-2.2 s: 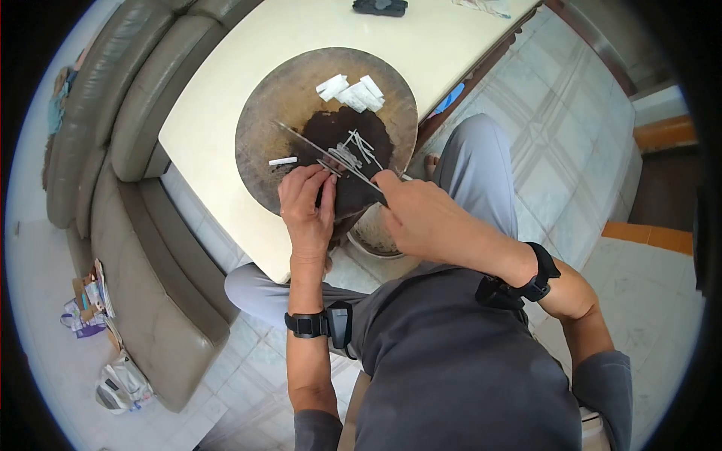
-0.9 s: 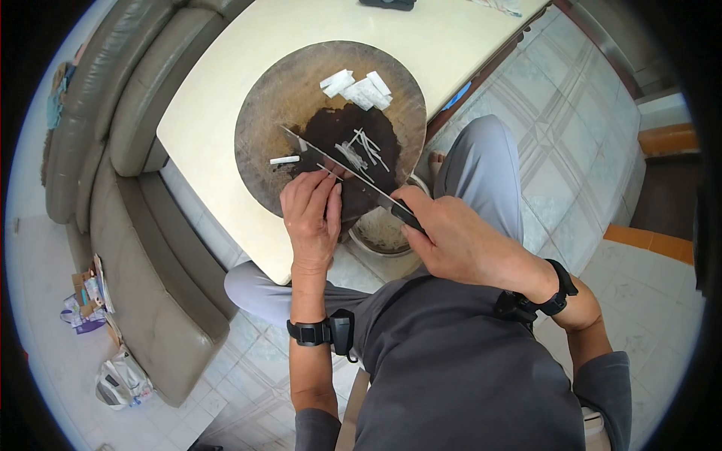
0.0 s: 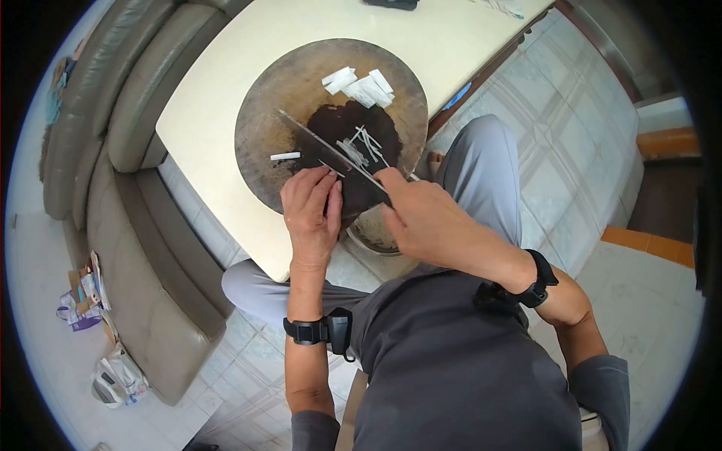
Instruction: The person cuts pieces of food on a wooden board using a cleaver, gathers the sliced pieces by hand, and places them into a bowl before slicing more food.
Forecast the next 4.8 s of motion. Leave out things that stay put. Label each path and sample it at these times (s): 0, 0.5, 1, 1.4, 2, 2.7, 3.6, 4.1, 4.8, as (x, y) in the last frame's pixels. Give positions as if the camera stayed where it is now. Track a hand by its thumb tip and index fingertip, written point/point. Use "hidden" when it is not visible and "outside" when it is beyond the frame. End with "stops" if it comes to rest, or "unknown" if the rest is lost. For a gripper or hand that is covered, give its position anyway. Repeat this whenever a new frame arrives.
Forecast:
steel cleaver with black handle: (347, 161) (358, 150) (361, 145) (347, 160) (353, 173) (346, 198) (349, 186) (337, 171) (350, 182)
small white food stick: (285, 157) (291, 155) (300, 167) (307, 177) (334, 180) hidden (333, 180) stops
left hand: (337, 188)/(333, 177) (297, 170)/(290, 154) (317, 188)/(316, 175) (310, 186)/(296, 166) (340, 199)/(336, 186) (337, 210)/(334, 189) (340, 197)/(337, 186) stops
right hand: (388, 208)/(383, 181) (407, 201)/(400, 180) (403, 197)/(398, 178) (397, 212)/(393, 189) (407, 230)/(402, 198) (407, 262)/(397, 232) (408, 241)/(396, 207) (382, 223)/(380, 197) (411, 234)/(400, 202)

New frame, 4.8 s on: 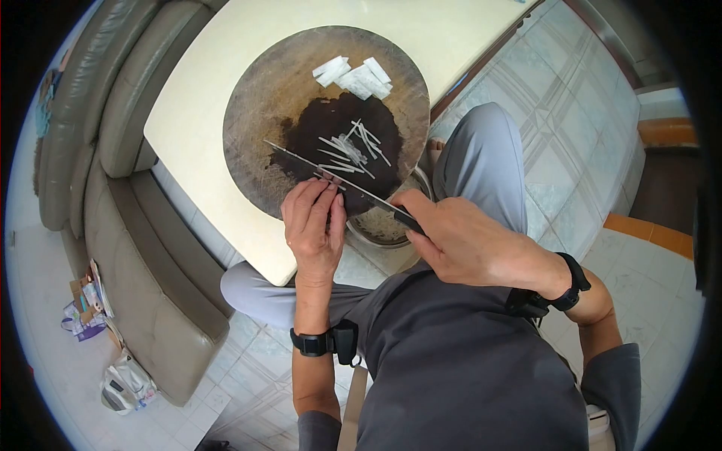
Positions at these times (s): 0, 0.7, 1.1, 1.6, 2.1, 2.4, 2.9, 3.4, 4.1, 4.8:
steel cleaver with black handle: (347, 184) (358, 135) (325, 161) (374, 155) (448, 156) (415, 155) (378, 230) (396, 239) (409, 221) (489, 141)
bunch of thin white food strips: (353, 149) (353, 149) (353, 149) (353, 149) (353, 149) (353, 149) (337, 260) (350, 262) (386, 257) hidden
left hand: (337, 199)/(332, 187) (311, 188)/(306, 176) (282, 169)/(299, 143) (312, 182)/(311, 158) (289, 215)/(286, 196) (299, 239)/(301, 224) (311, 229)/(316, 218) (338, 236)/(331, 225) (369, 229)/(362, 218) (367, 214)/(366, 209)
right hand: (414, 238)/(402, 203) (396, 187)/(394, 173) (389, 208)/(382, 204) (433, 210)/(421, 202) (495, 209)/(491, 208) (470, 199)/(465, 199) (444, 255)/(436, 251) (459, 279)/(447, 268) (470, 269)/(457, 257) (522, 186)/(504, 177)

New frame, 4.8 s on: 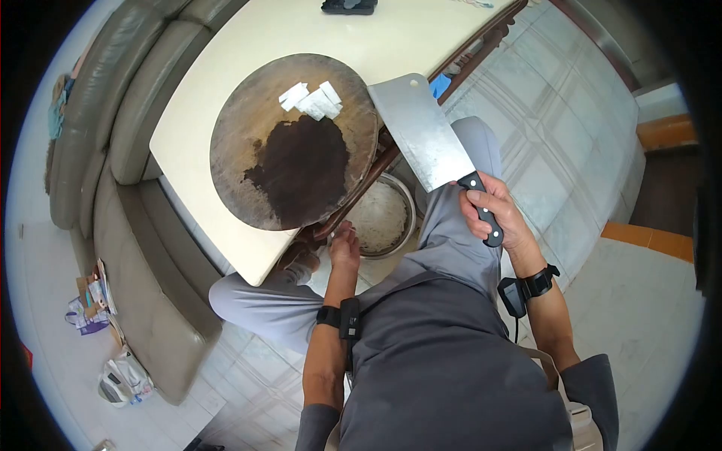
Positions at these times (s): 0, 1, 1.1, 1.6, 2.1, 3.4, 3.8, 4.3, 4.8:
steel cleaver with black handle: (433, 149) (430, 143) (435, 152) (436, 150) (418, 155) (437, 160) (428, 161) (430, 160) (446, 161)
handful of flat white food slices: (293, 96) (293, 96) (293, 96) (295, 98) (301, 97) (284, 171) (285, 184) (274, 189) (270, 196)
left hand: (346, 226)/(345, 220) (356, 224)/(359, 220) (363, 227)/(366, 220) (290, 111)/(287, 95) (289, 105)/(296, 85) (284, 169)/(276, 160) (278, 182)/(274, 182) (259, 187)/(256, 180) (257, 192)/(256, 185)
right hand: (470, 191)/(452, 183) (477, 193)/(456, 188) (474, 198)/(459, 192) (469, 197)/(455, 185) (457, 202)/(444, 192) (470, 205)/(461, 200) (464, 204)/(455, 198) (465, 203)/(458, 208) (478, 203)/(468, 208)

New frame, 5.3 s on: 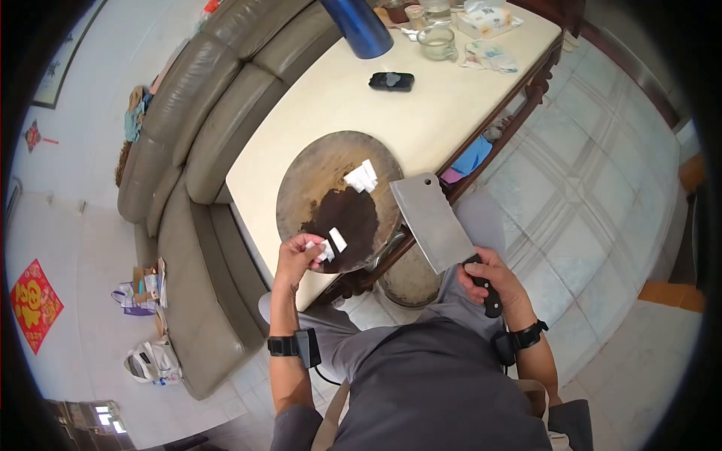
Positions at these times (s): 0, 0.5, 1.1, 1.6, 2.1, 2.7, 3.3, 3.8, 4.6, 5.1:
handful of flat white food slices: (327, 246) (334, 243) (328, 245) (330, 245) (332, 244) (329, 244) (345, 232) (333, 237) stops
left hand: (323, 245)/(323, 242) (326, 239)/(323, 240) (311, 252)/(310, 236) (325, 252)/(321, 240) (323, 248)/(319, 241) (317, 246)/(314, 233) (349, 229)/(344, 214) (341, 248)/(327, 225) (333, 257)/(318, 234) (337, 251)/(324, 235)

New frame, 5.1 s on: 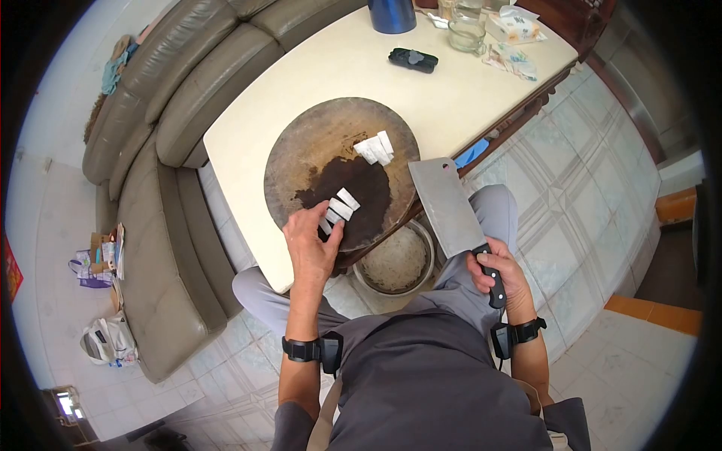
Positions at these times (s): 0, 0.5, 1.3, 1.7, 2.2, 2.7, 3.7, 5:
steel cleaver with black handle: (452, 220) (454, 220) (455, 220) (456, 219) (457, 219) (458, 219) (461, 218) (346, 206)
left hand: (340, 226)/(328, 205) (330, 233)/(317, 209) (342, 230)/(324, 214) (352, 213)/(335, 197) (357, 209)/(344, 187) (353, 208)/(339, 193) (364, 242)/(346, 210) (363, 232)/(349, 214)

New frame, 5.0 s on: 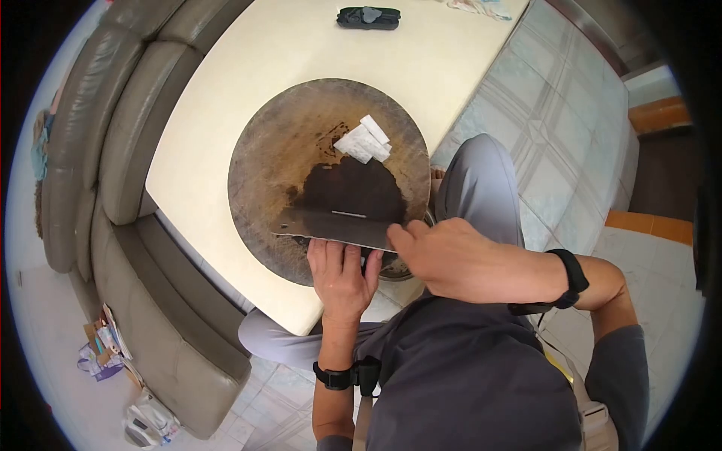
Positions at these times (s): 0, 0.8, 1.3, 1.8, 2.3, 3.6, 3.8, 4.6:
handful of flat white food slices: hidden hidden (362, 250) (363, 240) (360, 244) (356, 232) stops
left hand: (379, 250)/(356, 234) (375, 249)/(354, 235) (373, 248)/(354, 234) (368, 248)/(354, 230) stops
right hand: (429, 267)/(402, 233) (415, 262)/(399, 245) (442, 266)/(433, 251) (410, 257)/(399, 239) (443, 258)/(437, 246) (408, 255)/(401, 233) (420, 258)/(411, 237) (402, 249)/(409, 239)

